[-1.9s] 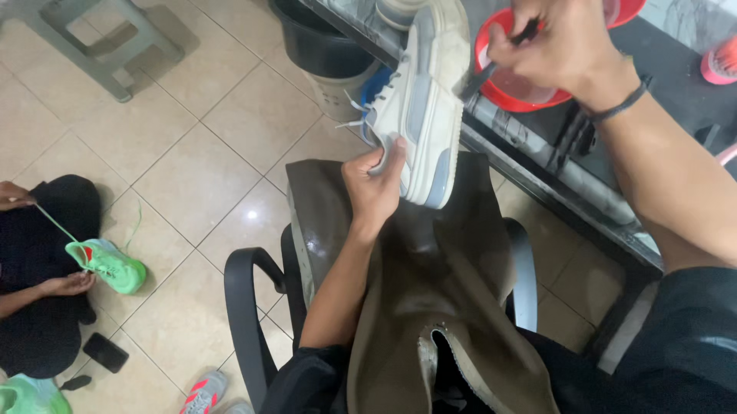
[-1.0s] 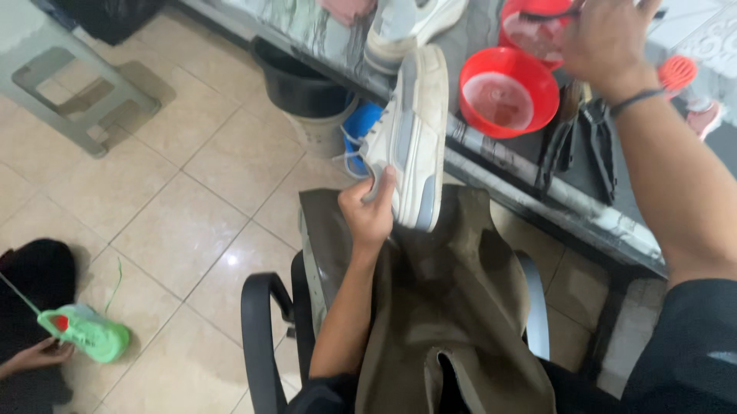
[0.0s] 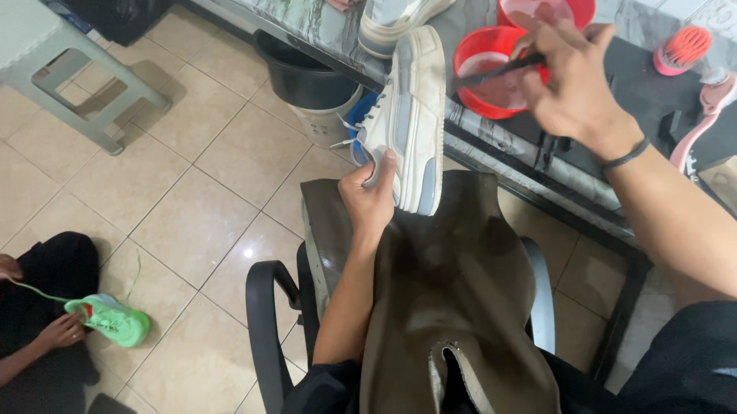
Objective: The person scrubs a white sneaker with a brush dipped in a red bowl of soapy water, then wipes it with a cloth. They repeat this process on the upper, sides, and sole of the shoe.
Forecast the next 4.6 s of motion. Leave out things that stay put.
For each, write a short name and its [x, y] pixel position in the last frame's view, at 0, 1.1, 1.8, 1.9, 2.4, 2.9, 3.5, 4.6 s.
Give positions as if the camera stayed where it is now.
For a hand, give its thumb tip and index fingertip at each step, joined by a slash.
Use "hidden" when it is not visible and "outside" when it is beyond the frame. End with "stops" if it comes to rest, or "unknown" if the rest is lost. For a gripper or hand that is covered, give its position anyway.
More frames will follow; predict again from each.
thin black brush: [512, 66] [471, 108] [475, 86] [478, 76] [451, 135] [468, 79] [467, 85] [478, 107]
left hand: [393, 162]/[394, 190] [402, 163]/[396, 191] [403, 162]/[388, 199] [405, 161]/[393, 197] [411, 163]/[397, 195] [409, 162]/[389, 201] [409, 160]/[387, 198] [393, 155]/[385, 192]
right hand: [531, 81]/[526, 73] [457, 92]/[486, 111] [465, 84]/[470, 107] [469, 71]/[483, 94] [439, 125]/[440, 138] [459, 73]/[469, 90] [455, 91]/[459, 109] [473, 88]/[503, 114]

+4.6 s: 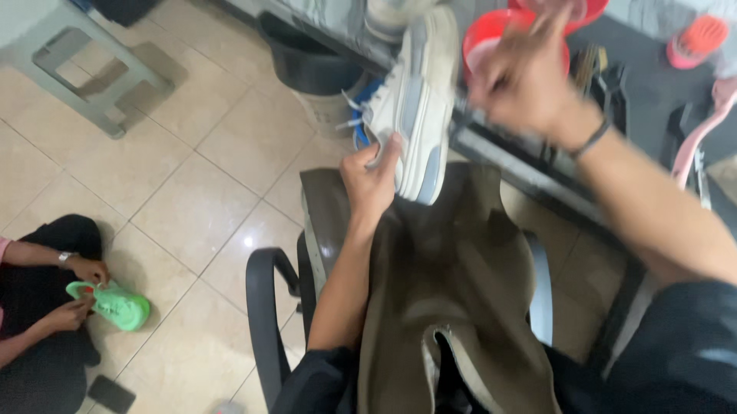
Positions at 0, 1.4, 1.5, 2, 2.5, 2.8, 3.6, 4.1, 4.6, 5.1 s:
thin black brush: [486, 94] outside outside [549, 62] [551, 51] [516, 81] [486, 95] [463, 132] [472, 131] [498, 97]
right hand: [481, 75]/[512, 102] outside [607, 15]/[600, 5] [566, 68]/[556, 64] [574, 65]/[566, 57] [515, 63]/[535, 81] [476, 82]/[496, 100] [447, 122]/[478, 137] [474, 111]/[487, 134] [496, 77]/[521, 103]

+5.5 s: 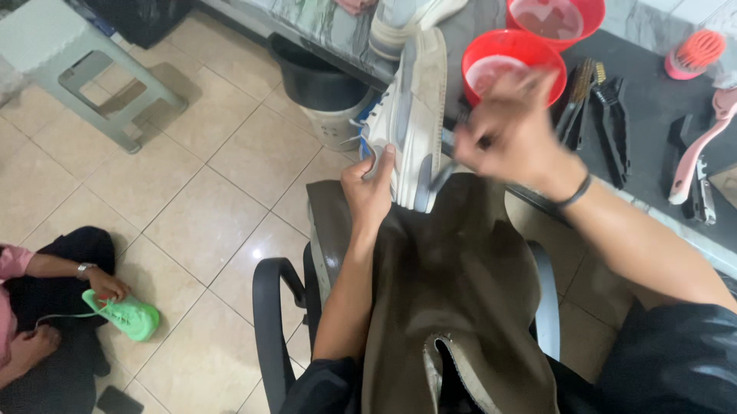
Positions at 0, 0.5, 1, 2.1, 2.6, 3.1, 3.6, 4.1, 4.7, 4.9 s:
white and grey sneaker: [411, 120] [415, 122] [417, 120] [422, 123] stops
thin black brush: [470, 149] [477, 104] [452, 169] [461, 133] [475, 109] [451, 160] [505, 92] [473, 140] [478, 118] [487, 95]
left hand: [391, 153]/[372, 192] [396, 158]/[379, 197] [401, 159]/[400, 195] [413, 163]/[387, 198] [415, 158]/[392, 194] [416, 162]/[392, 199] [412, 159]/[400, 195] [414, 163]/[396, 199] [416, 164]/[411, 187] [416, 163]/[406, 194]
right hand: [464, 134]/[478, 158] [469, 84]/[492, 113] [427, 165]/[458, 171] [471, 132]/[455, 145] [468, 91]/[489, 112] [439, 158]/[443, 173] [492, 73]/[514, 94] [457, 134]/[476, 150] [459, 121]/[467, 138] [486, 83]/[473, 105]

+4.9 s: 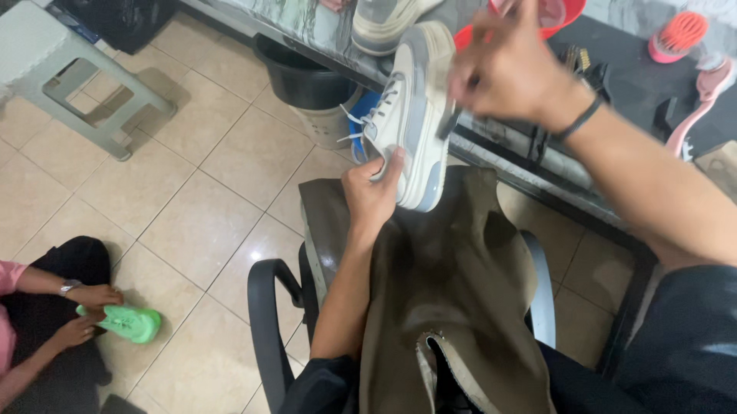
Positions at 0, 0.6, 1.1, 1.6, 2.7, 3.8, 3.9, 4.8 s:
white and grey sneaker: [412, 117] [411, 115] [411, 116] [421, 112] [414, 98] [416, 112] [413, 102] [426, 115]
thin black brush: [469, 87] [531, 48] [646, 92] [667, 105] stops
crumpled pink cloth: hidden hidden outside outside [416, 153] [472, 185] [434, 143] [657, 162]
left hand: [402, 159]/[394, 190] [400, 157]/[379, 194] [393, 156]/[378, 193] [396, 151]/[373, 191] [392, 160]/[391, 182] [398, 155]/[387, 192] [396, 156]/[387, 190] [409, 170]/[401, 147]
right hand: [467, 75]/[456, 98] [544, 16]/[552, 40] [663, 108]/[655, 90] outside [425, 200]/[414, 175] [459, 208]/[467, 181] [426, 198]/[424, 168] outside

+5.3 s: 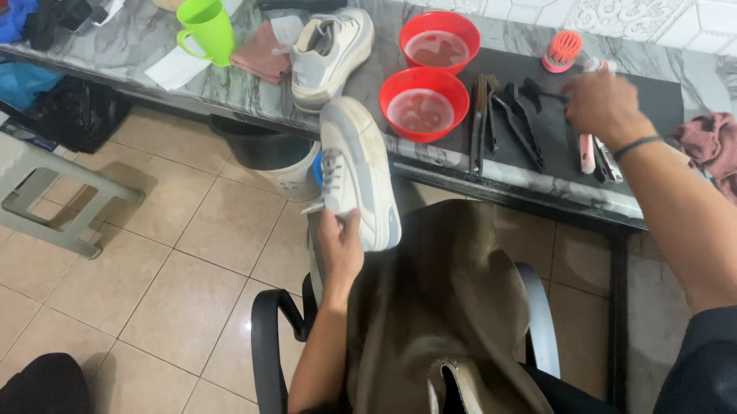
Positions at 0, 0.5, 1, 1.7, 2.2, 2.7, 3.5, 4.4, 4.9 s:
white and grey sneaker: [358, 173] [333, 208] [329, 203] [404, 233] [400, 241] [406, 243] [407, 241] [399, 244] [381, 244]
thin black brush: [562, 97] [466, 49] [456, 98] [508, 179] [477, 188] [459, 234] [484, 201] [498, 127] [458, 105]
left hand: [356, 217]/[344, 196] [340, 234]/[325, 222] [331, 244]/[317, 226] [387, 263]/[377, 240] [384, 267]/[377, 243] [389, 269]/[386, 246] [389, 268]/[386, 245] [385, 263]/[382, 240] [374, 270]/[370, 249]
right hand: [585, 105]/[564, 97] [484, 66]/[479, 56] [489, 104]/[469, 95] [486, 165]/[518, 177] [466, 170]/[491, 190] [452, 212]/[473, 226] [471, 190]/[497, 208] [486, 109]/[516, 130] [481, 107]/[468, 102]

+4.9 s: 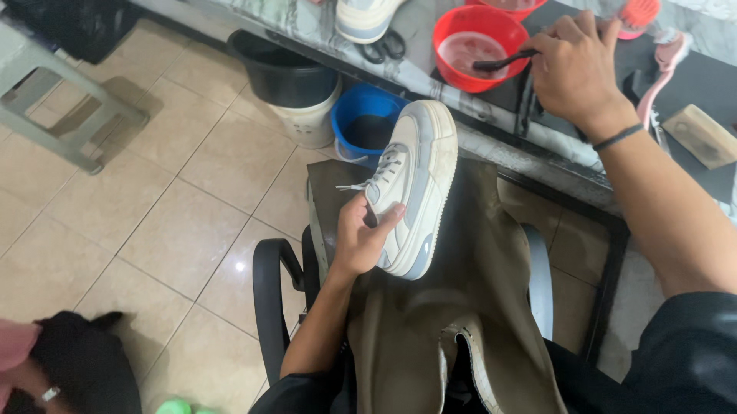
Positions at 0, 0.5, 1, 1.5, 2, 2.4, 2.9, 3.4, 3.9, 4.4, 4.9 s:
white and grey sneaker: [412, 190] [420, 191] [431, 196] stops
thin black brush: [521, 55] [533, 50] [486, 144] [475, 148] [482, 134] [492, 126] [493, 121] [479, 135] [471, 156] [483, 134] [488, 120]
left hand: [403, 214]/[398, 194] [404, 220]/[400, 199] [416, 232]/[414, 218] [415, 228]/[413, 223] [418, 230]/[415, 221] [416, 227]/[415, 222] [418, 232]/[409, 236] [415, 232]/[404, 240] [417, 232]/[402, 242] [417, 234]/[403, 243] [415, 232]/[406, 236]
right hand: [542, 63]/[528, 56] [550, 74]/[542, 56] [468, 131]/[497, 145] [451, 147]/[472, 158] [463, 131]/[484, 144] [470, 124]/[496, 139] [472, 120]/[494, 134] [465, 124]/[494, 139] [455, 138]/[480, 152] [466, 127]/[492, 138] [466, 118]/[490, 128]

